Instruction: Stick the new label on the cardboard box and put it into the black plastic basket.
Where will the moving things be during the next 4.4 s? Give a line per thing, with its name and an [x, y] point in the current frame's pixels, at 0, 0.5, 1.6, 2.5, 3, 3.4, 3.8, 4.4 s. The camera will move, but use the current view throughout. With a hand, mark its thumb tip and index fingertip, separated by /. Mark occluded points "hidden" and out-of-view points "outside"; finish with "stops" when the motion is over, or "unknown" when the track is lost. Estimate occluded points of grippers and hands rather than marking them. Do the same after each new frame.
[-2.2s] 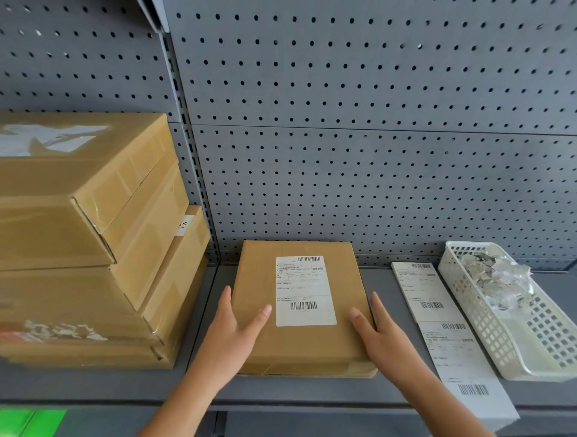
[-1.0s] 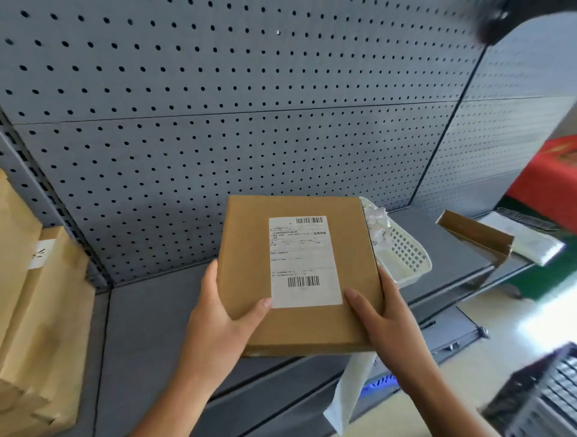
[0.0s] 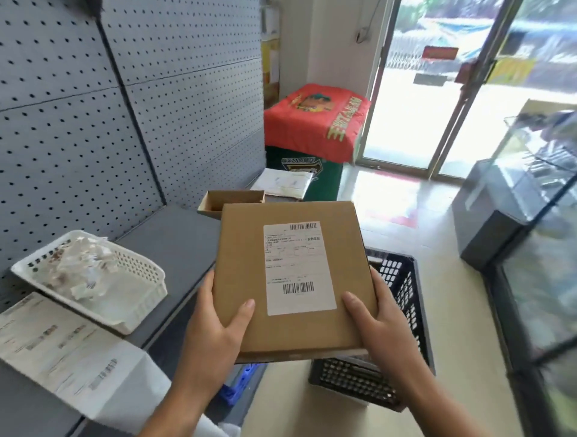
cardboard box with intact white label: [293, 278] [374, 270] [391, 258] [379, 285] [372, 296] [368, 301] [365, 303] [371, 287]
left hand: [250, 296]/[216, 264] [336, 274]/[312, 242] [369, 264]/[351, 246] [360, 290]/[346, 276] [352, 303]/[343, 291] [347, 307]/[339, 294] [344, 309]/[334, 296] [359, 281]/[350, 268]
right hand: [348, 293]/[363, 263] [424, 295]/[442, 277] [422, 272]/[435, 265] [402, 299]/[408, 295] [394, 301]/[397, 303] [388, 311]/[388, 308] [386, 314]/[387, 310] [390, 287]/[392, 283]

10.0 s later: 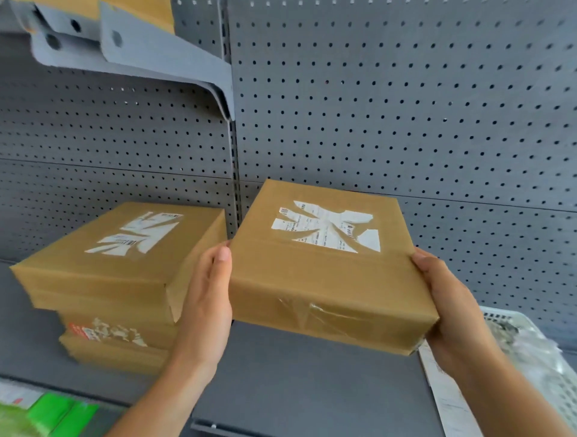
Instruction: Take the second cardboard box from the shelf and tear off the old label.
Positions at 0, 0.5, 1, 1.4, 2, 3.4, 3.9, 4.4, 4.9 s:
cardboard box with torn label: [329, 259] [337, 323] [325, 353] [324, 357] [316, 366] [326, 360] [324, 365] stops
left hand: [221, 246]/[238, 240] [253, 317]/[265, 303] [252, 346]/[261, 334] [251, 345]/[262, 337] [249, 379]/[221, 363] [272, 309]/[268, 293] [279, 312]/[279, 300] [282, 312]/[272, 286] [299, 321]/[305, 303]
right hand: [414, 257]/[394, 252] [411, 325]/[401, 312] [391, 361]/[385, 345] [387, 378]/[386, 358] [404, 330]/[404, 316] [391, 365]/[384, 366] [387, 377]/[383, 376] [393, 373]/[390, 363] [385, 338]/[378, 327]

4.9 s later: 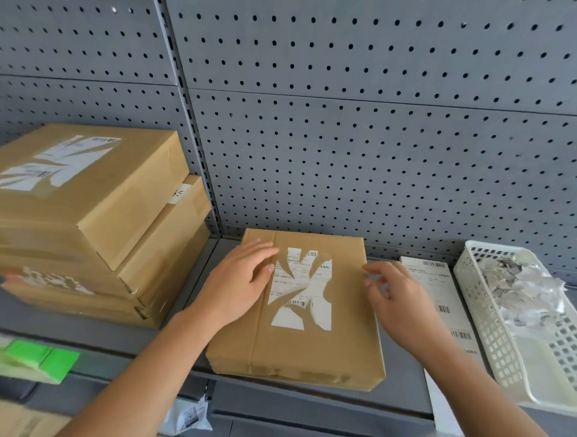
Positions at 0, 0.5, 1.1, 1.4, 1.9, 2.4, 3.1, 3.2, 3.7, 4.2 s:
right hand: [369, 280]/[362, 267] [347, 267]/[339, 260] [299, 247]/[288, 245] [301, 246]/[292, 253] [300, 245]/[289, 248] [301, 247]/[292, 250] [295, 250]/[291, 251] [296, 249]/[293, 250] [296, 244]/[290, 245] [290, 248]/[288, 246]

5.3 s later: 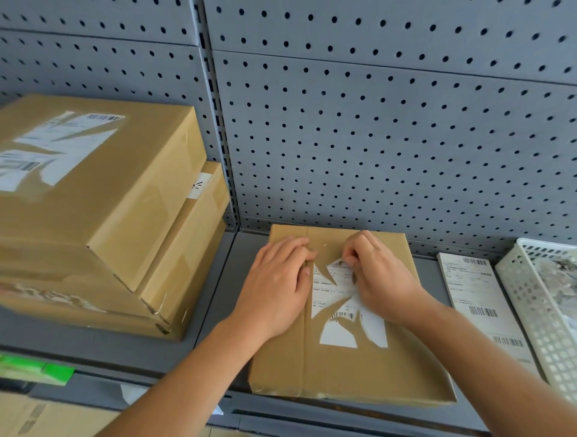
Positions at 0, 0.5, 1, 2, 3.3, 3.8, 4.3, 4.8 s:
cardboard box with torn label: [344, 315] [345, 316] [344, 316] [343, 317] [337, 317] stops
small white label scrap: [343, 263] [349, 260] [363, 266] [376, 252] [467, 274] outside outside outside
right hand: [362, 263]/[351, 263] [347, 264]/[351, 254] [374, 257]/[363, 258] [365, 260]/[365, 241] [463, 272]/[461, 273] outside outside outside

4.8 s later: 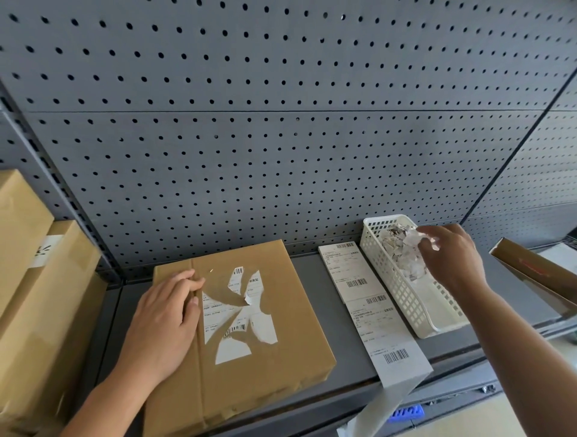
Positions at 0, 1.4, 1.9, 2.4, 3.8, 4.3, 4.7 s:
right hand: [422, 239]/[418, 230] [245, 263]/[237, 268] [247, 265]/[242, 275] [247, 259]/[240, 268] [243, 267]/[237, 269] [246, 261]/[243, 267] [247, 266]/[242, 270]

